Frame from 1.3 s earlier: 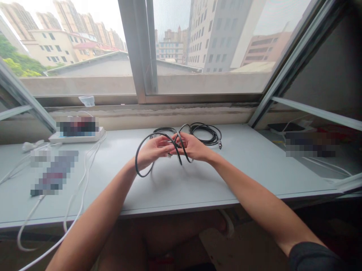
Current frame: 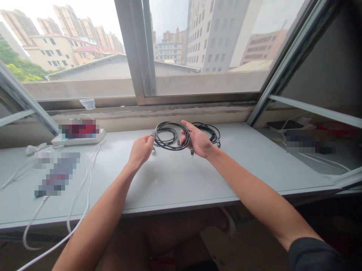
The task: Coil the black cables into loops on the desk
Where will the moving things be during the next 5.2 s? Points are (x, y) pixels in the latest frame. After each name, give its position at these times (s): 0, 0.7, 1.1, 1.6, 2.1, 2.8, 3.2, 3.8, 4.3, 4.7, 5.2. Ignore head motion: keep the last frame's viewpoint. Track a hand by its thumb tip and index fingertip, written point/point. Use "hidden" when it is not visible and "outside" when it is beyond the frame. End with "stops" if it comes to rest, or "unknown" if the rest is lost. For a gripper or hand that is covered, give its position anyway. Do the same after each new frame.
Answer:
black cable with plugs: (171, 136) (171, 155) (169, 156) (164, 133) (163, 132) (158, 134) stops
black cable with plugs: (206, 132) (206, 132) (206, 132) (203, 132) (203, 126) (193, 119) (173, 127) (174, 131) (170, 139) (162, 147) (161, 145)
left hand: (153, 139)/(150, 147) (165, 142)/(168, 134) (164, 142)/(168, 142) (160, 129)/(158, 126) (156, 131)/(157, 127) (189, 131)/(180, 126) (174, 135)/(169, 135) (170, 130)/(169, 130) (162, 152)/(165, 138) (147, 146)/(149, 141) (143, 139)/(145, 135)
right hand: (186, 125)/(184, 123) (172, 138)/(173, 138) (175, 136)/(174, 140) (212, 133)/(215, 132) (215, 124)/(214, 124) (210, 122)/(211, 113) (189, 129)/(186, 118) (182, 130)/(181, 131) (179, 133)/(184, 137) (186, 137)/(186, 143) (189, 143)/(196, 145)

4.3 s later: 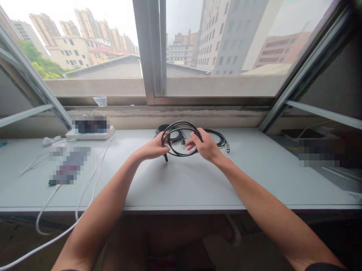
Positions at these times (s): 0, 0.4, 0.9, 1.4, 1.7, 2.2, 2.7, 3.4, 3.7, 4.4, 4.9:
black cable with plugs: (182, 139) (174, 146) (173, 145) (167, 141) (165, 139) (169, 141) (175, 141) (173, 146) (171, 150) (174, 153) (173, 140)
left hand: (169, 152)/(174, 138) (155, 144)/(157, 140) (151, 137)/(153, 134) (149, 130)/(148, 130) (149, 127)/(148, 129) (148, 125)/(150, 128) (151, 127)/(152, 132) (160, 137)/(161, 140) (171, 142)/(171, 144) (170, 144)/(171, 145) (165, 135)/(160, 138)
right hand: (188, 134)/(193, 138) (196, 139)/(194, 145) (197, 145)/(205, 147) (211, 128)/(204, 127) (215, 127)/(207, 131) (236, 119)/(226, 123) (230, 119)/(222, 122) (209, 129)/(204, 126) (191, 150)/(185, 146) (190, 142)/(185, 140) (188, 139)/(186, 133)

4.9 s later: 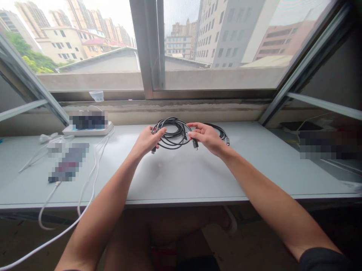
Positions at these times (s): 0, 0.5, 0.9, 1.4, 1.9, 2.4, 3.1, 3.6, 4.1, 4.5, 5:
black cable with plugs: (173, 134) (184, 137) (186, 140) (180, 151) (175, 143) (183, 137) (181, 145) (178, 151) (175, 142) (171, 124) (172, 125)
black cable with plugs: (215, 132) (215, 132) (215, 132) (215, 132) (215, 132) (215, 132) (215, 132) (215, 132) (215, 132) (215, 130) (217, 124)
left hand: (164, 130)/(159, 133) (170, 132)/(174, 131) (172, 130)/(168, 139) (172, 132)/(175, 136) (167, 130)/(172, 123) (167, 124)/(170, 137) (172, 128)/(174, 135) (173, 139)/(178, 133) (165, 131)/(169, 131) (165, 118)/(165, 117) (163, 125)/(164, 121)
right hand: (188, 134)/(186, 127) (194, 122)/(191, 117) (192, 125)/(188, 121) (185, 130)/(186, 137) (184, 129)/(182, 133) (195, 123)/(193, 130) (187, 127)/(186, 134) (179, 138)/(183, 143) (203, 126)/(200, 127) (220, 135)/(225, 135) (222, 123)/(223, 121)

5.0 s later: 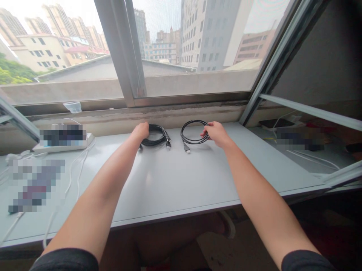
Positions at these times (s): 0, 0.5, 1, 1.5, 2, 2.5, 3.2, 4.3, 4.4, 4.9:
black cable with plugs: (154, 135) (142, 138) stops
black cable with plugs: (195, 132) (190, 120) (164, 134) (165, 137) (157, 142) (158, 146) (152, 148) (148, 164) (139, 166) (145, 164)
left hand: (147, 134)/(149, 129) (153, 115)/(154, 118) (168, 139)/(164, 143) (171, 149)/(166, 140) (151, 141)/(149, 129) (138, 136)/(135, 133) (133, 140)/(126, 140) (156, 146)/(159, 148) (161, 150)/(165, 151) (165, 155)/(166, 154)
right hand: (205, 127)/(206, 126) (207, 116)/(207, 117) (178, 126)/(176, 129) (177, 128)/(177, 132) (182, 126)/(175, 133) (189, 130)/(191, 131) (197, 129)/(194, 130) (176, 150)/(174, 143) (171, 161)/(167, 150) (165, 156)/(174, 154)

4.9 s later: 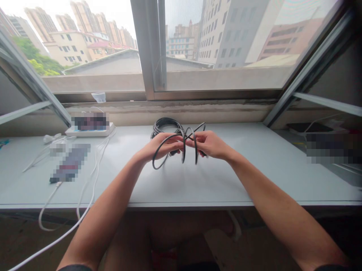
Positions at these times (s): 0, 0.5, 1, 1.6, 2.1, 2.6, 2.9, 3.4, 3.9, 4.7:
black cable with plugs: (179, 147) (183, 131) (183, 142) (181, 154) (186, 153) (184, 147) (185, 149) (182, 153) (196, 152) (214, 139)
left hand: (186, 145)/(186, 145) (171, 128)/(166, 130) (170, 126)/(176, 136) (176, 135)/(177, 141) (179, 133)/(177, 141) (171, 128)/(175, 129) (175, 130)/(176, 137) (173, 132)/(175, 137) (186, 147)/(184, 147) (186, 150)/(187, 154)
right hand: (186, 147)/(193, 146) (203, 122)/(209, 129) (196, 125)/(191, 123) (189, 132)/(187, 134) (189, 132)/(186, 133) (189, 131)/(186, 131) (189, 131)/(186, 131) (185, 137)/(180, 134) (196, 138)/(194, 142) (213, 145)/(212, 138)

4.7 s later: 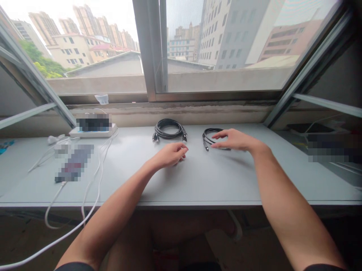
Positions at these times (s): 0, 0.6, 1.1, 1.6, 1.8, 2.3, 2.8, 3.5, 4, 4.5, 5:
black cable with plugs: (170, 129) (170, 129) (172, 125) (181, 118) (180, 121) (189, 126) (197, 122) (192, 131) (194, 137) (194, 134) (185, 143)
black cable with plugs: (215, 139) (215, 130) (220, 130) stops
left hand: (188, 150)/(189, 154) (170, 127)/(170, 128) (160, 126)/(157, 124) (168, 117)/(165, 120) (170, 121)/(165, 123) (182, 128)/(176, 132) (188, 129)/(181, 132) (183, 127)/(175, 128) (185, 128)/(176, 127) (180, 127)/(178, 121) unknown
right hand: (214, 145)/(213, 138) (210, 136)/(206, 133) (209, 130)/(207, 129) (196, 132)/(195, 127) (196, 133)/(195, 131) (197, 133)/(199, 131) (198, 129)/(198, 127) (191, 139)/(188, 135) (188, 143)/(185, 137) (190, 140)/(195, 136) (203, 131)/(201, 136)

